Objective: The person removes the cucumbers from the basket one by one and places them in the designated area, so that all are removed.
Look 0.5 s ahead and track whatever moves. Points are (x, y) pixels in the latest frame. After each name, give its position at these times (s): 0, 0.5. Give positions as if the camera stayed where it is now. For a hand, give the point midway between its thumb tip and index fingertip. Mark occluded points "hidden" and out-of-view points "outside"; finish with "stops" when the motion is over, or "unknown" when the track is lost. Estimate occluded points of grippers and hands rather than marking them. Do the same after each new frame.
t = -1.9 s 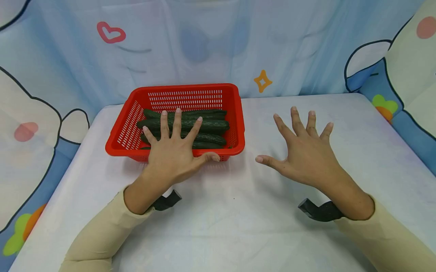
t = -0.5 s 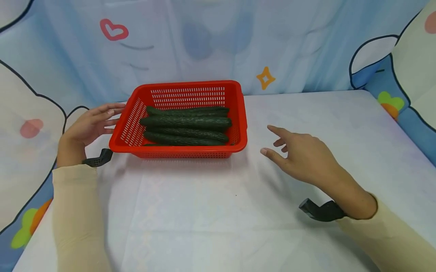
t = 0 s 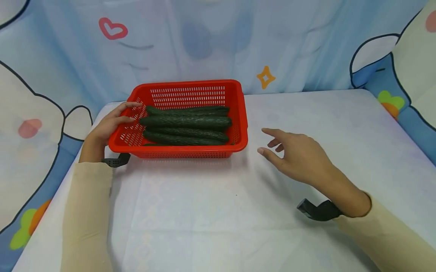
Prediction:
right hand: (273, 142) (252, 130)

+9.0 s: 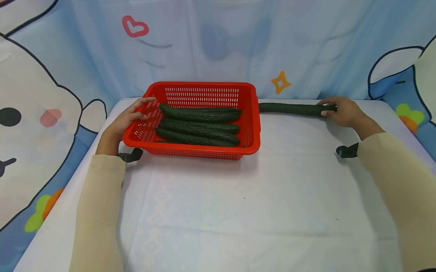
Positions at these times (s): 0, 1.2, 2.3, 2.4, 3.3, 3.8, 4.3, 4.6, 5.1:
right hand: (329, 107) (318, 104) (256, 117) (242, 127) (225, 141) (230, 142) (236, 136) stops

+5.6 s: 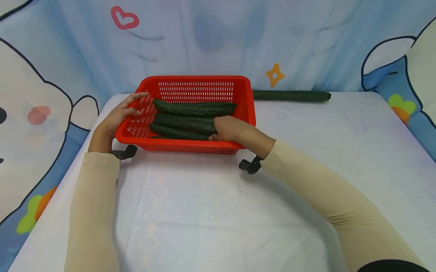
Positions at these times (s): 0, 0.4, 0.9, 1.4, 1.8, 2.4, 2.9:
long green cucumber: (193, 125) (193, 124) (193, 120) (194, 120) (194, 115) (194, 112) (218, 100)
right hand: (225, 133) (222, 128) (216, 121) (217, 120) (217, 115) (222, 111) (256, 103)

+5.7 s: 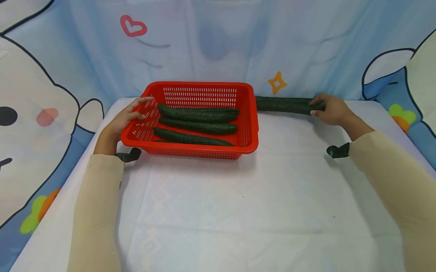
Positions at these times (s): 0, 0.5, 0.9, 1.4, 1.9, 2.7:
long green cucumber: (287, 107) (287, 107) (287, 108) (286, 108) (287, 107) (296, 107)
right hand: (320, 108) (319, 109) (319, 109) (319, 109) (319, 110) (262, 114)

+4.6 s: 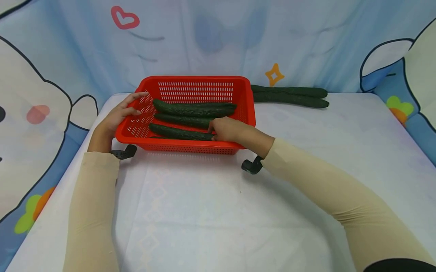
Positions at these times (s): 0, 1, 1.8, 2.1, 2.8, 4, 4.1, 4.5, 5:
long green cucumber: (189, 134) (188, 133) (189, 131) (189, 131) (189, 131) (191, 122) (191, 122) (189, 115) (209, 102)
right hand: (222, 137) (223, 131) (221, 126) (219, 129) (218, 131) (218, 119) (218, 118) (220, 112) (249, 100)

